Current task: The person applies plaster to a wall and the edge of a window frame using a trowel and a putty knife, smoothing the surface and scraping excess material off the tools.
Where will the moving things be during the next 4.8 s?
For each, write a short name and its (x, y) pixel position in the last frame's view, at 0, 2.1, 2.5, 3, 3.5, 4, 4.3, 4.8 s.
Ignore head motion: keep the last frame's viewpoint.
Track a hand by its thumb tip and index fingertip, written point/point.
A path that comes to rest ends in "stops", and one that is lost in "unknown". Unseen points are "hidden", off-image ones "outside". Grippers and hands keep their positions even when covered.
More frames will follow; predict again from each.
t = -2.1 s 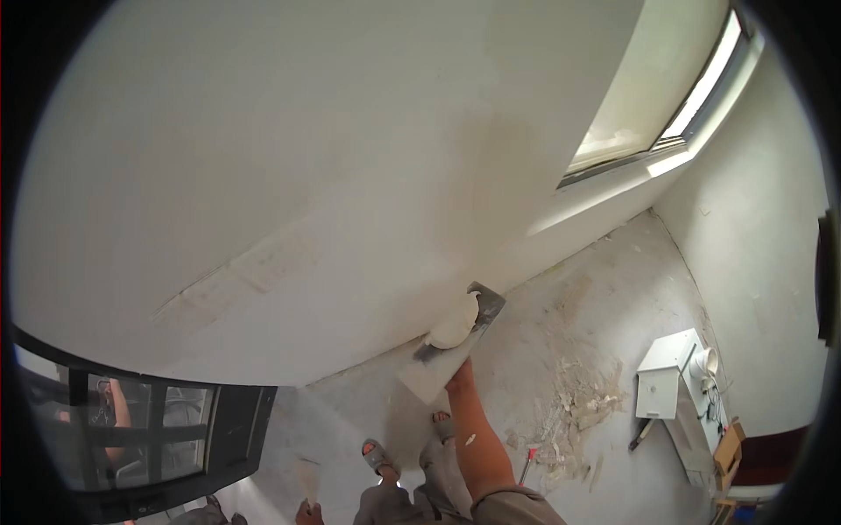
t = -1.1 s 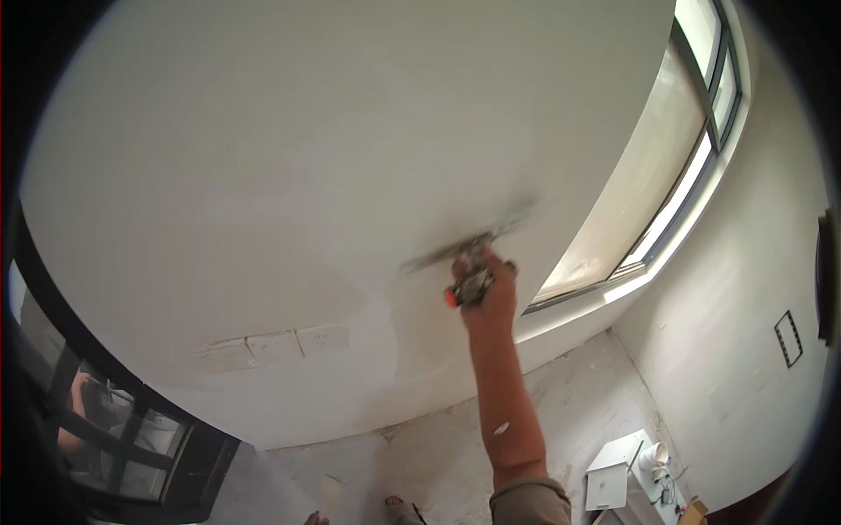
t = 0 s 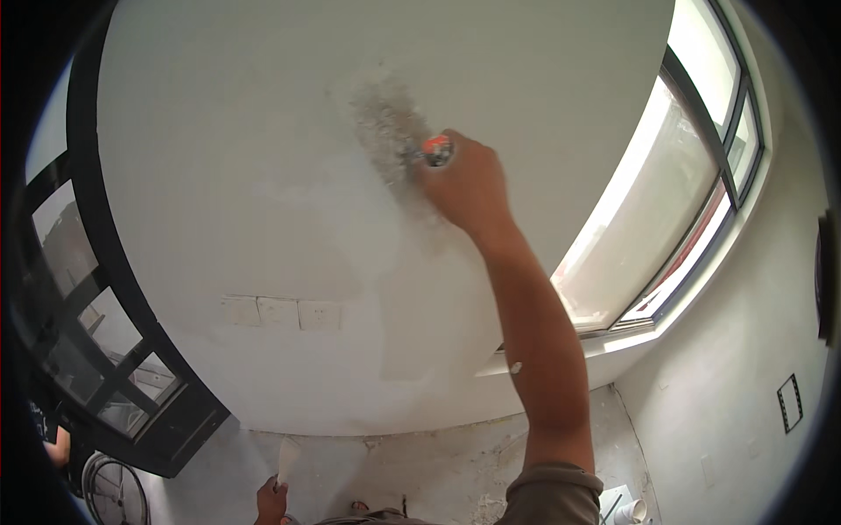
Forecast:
steel plastering trowel with black and orange handle: (405, 147) (437, 381) (331, 373) (359, 395) (403, 346) (408, 220) (392, 46) (329, 207)
plaster-covered putty knife: (286, 462) (285, 504) (265, 499) (267, 498) (286, 479) (295, 448) (292, 441) (251, 450)
left hand: (284, 481)/(277, 473) (275, 520)/(271, 516) (255, 514)/(252, 511) (257, 513)/(252, 509) (274, 496)/(272, 493) (283, 465)/(283, 460) (283, 463)/(281, 455) (245, 472)/(243, 465)
right hand: (443, 152)/(456, 140) (431, 384)/(435, 382) (333, 382)/(339, 377) (353, 394)/(360, 392) (408, 348)/(412, 346) (427, 214)/(424, 214) (417, 34)/(416, 36) (326, 225)/(338, 212)

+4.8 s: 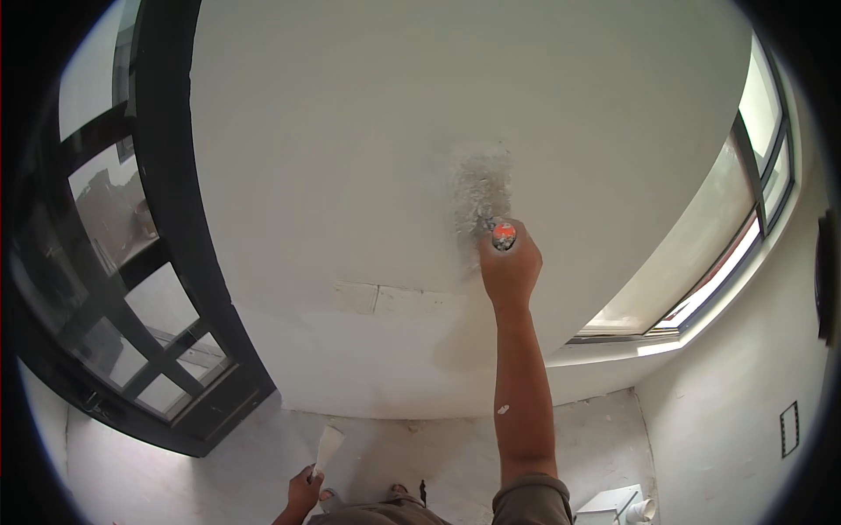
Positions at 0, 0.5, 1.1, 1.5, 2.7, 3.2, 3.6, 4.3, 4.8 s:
steel plastering trowel with black and orange handle: (486, 213) (485, 285) (324, 163) (496, 397) (471, 383) (463, 319) (468, 318) (472, 309) (539, 331)
plaster-covered putty knife: (327, 449) (316, 454) (305, 445) (357, 450) (408, 429) (383, 455) (408, 437) (403, 442) (422, 449)
left hand: (322, 474)/(316, 465) (310, 478)/(304, 470) (298, 469)/(296, 468) (332, 476)/(339, 485) (401, 463)/(388, 465) (385, 489)/(388, 494) (403, 471)/(405, 477) (401, 476)/(404, 480) (414, 482)/(416, 490)
right hand: (483, 231)/(494, 219) (495, 286)/(500, 278) (333, 169)/(344, 164) (494, 382)/(492, 371) (474, 398)/(463, 400) (450, 333)/(444, 340) (460, 328)/(453, 334) (456, 319)/(452, 330) (528, 334)/(524, 333)

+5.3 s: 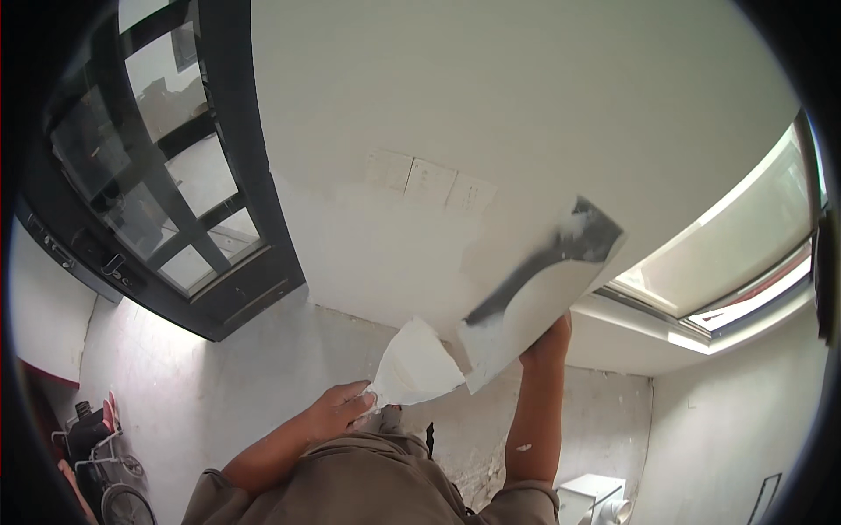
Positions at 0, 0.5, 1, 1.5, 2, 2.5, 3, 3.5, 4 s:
steel plastering trowel with black and orange handle: (541, 294) (431, 348) (444, 175) (458, 167) (565, 219) (572, 328) (481, 327) (502, 224) (499, 221)
plaster-covered putty knife: (413, 367) (363, 360) (341, 353) (342, 353) (379, 353) (437, 355) (439, 353) (400, 350) (397, 345)
left hand: (372, 391)/(379, 405) (320, 389)/(342, 389) (311, 388)/(332, 397) (316, 389)/(339, 395) (349, 387)/(368, 393) (404, 375)/(414, 380) (412, 368)/(419, 378) (380, 370)/(388, 380) (376, 364)/(385, 370)
right hand: (553, 292)/(539, 279) (415, 358)/(411, 349) (413, 195)/(432, 187) (426, 180)/(451, 178) (538, 225)/(553, 227) (574, 337)/(577, 331) (483, 328)/(478, 330) (487, 236)/(476, 242) (482, 236)/(475, 241)

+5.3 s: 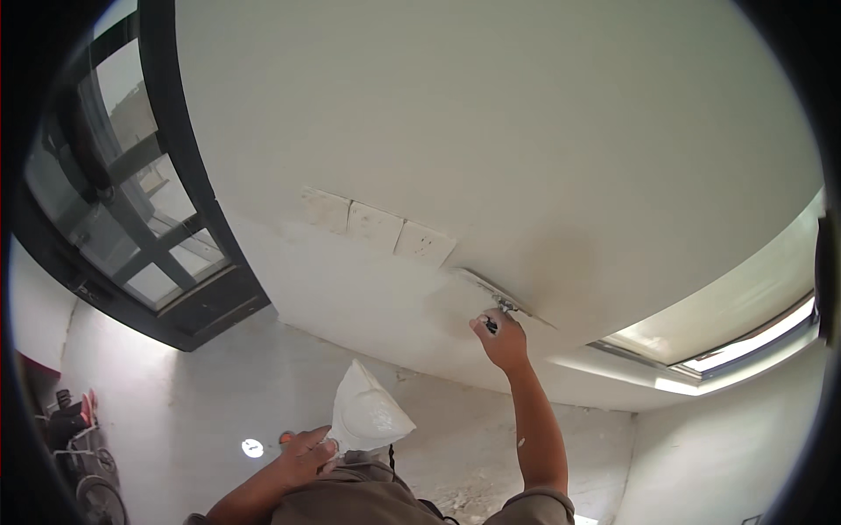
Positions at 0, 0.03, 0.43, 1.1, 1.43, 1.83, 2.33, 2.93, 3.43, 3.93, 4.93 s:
steel plastering trowel with black and orange handle: (503, 303) (509, 300) (623, 208) (513, 255) (650, 121) (725, 295) (407, 413) (420, 337) (520, 326) (752, 179) (360, 364)
plaster-covered putty knife: (365, 412) (369, 412) (378, 409) (369, 401) (383, 387) (369, 410) (340, 376) (351, 333) hidden hidden (281, 291)
left hand: (332, 439)/(346, 442) (334, 438)/(348, 442) (342, 431)/(358, 437) (336, 427)/(349, 437) (344, 413)/(362, 417) (326, 427)/(346, 432) (314, 386)/(323, 403) (346, 367)/(336, 380) (354, 370)/(343, 389) (358, 331)/(358, 351) (244, 324)/(249, 347)
right hand: (473, 320)/(484, 316) (478, 317)/(488, 314) (588, 246)/(582, 255) (479, 279)/(492, 279) (634, 144)/(626, 156) (719, 317)/(730, 304) (420, 415)/(424, 414) (422, 346)/(422, 342) (526, 335)/(531, 329) (777, 208)/(768, 196) (367, 367)/(370, 363)

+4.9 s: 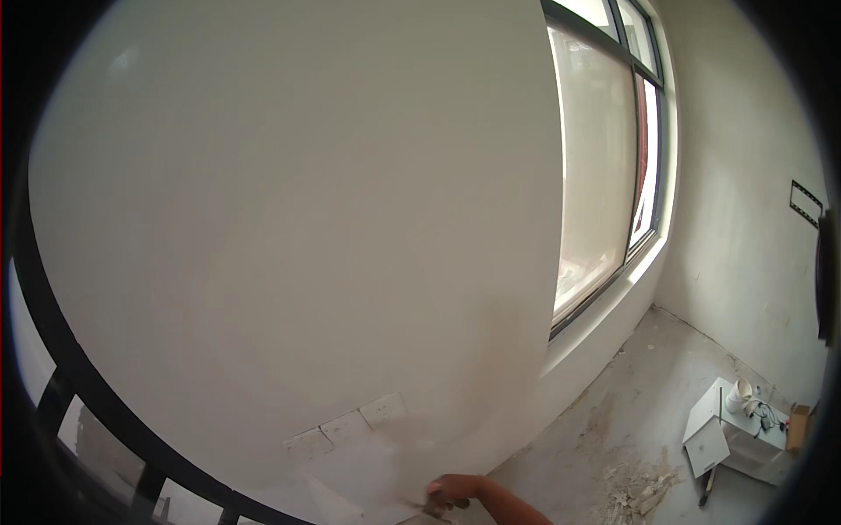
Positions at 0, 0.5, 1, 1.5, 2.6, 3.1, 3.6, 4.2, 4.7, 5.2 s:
steel plastering trowel with black and orange handle: (428, 505) (450, 456) (458, 400) (423, 153) (508, 322) (476, 282) (484, 279) (457, 468) (496, 462) (462, 444)
plaster-covered putty knife: (335, 505) (362, 494) (386, 482) (394, 481) (436, 456) (431, 459) (432, 458) (368, 459) (337, 488) (353, 510)
left hand: outside outside (376, 521)/outside (381, 505)/(400, 507) (432, 492)/(445, 494) (432, 490)/(446, 500) (432, 487)/(445, 497) (405, 486)/(394, 486) (378, 508)/(374, 512) outside
right hand: (434, 502)/(434, 499) (457, 459)/(457, 457) (468, 405)/(470, 401) (450, 136)/(438, 134) (531, 333)/(516, 338) (496, 296)/(485, 302) (506, 289)/(490, 292) (488, 487)/(474, 472) (505, 463)/(500, 460) (466, 448)/(466, 444)

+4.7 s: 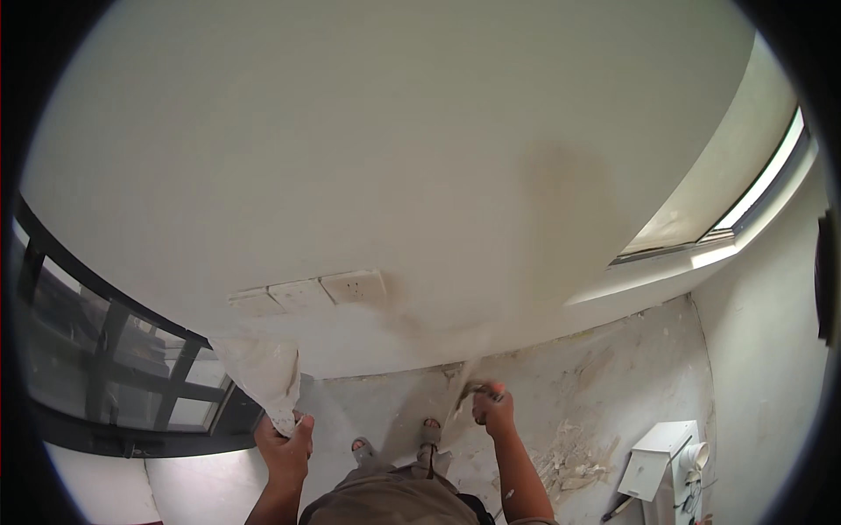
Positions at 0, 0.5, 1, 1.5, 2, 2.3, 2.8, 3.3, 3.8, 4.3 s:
steel plastering trowel with black and orange handle: (470, 386) (448, 336) (497, 243) hidden hidden (225, 358) (371, 444) (453, 493) (422, 520) (378, 523)
plaster-covered putty knife: (267, 375) (286, 395) (312, 359) (299, 340) (236, 405) (225, 440) (276, 453) (301, 474) (300, 493) (280, 475)
left hand: (306, 414)/(299, 419) (305, 433)/(299, 432) (314, 415)/(308, 401) (304, 403)/(302, 380) (255, 448)/(251, 428) (232, 475)/(243, 468) (267, 483)/(281, 480) (305, 512)/(298, 508) (279, 519)/(281, 504) (262, 504)/(264, 498)
right hand: (478, 393)/(476, 384) (449, 343)/(452, 337) (519, 257)/(518, 247) unknown

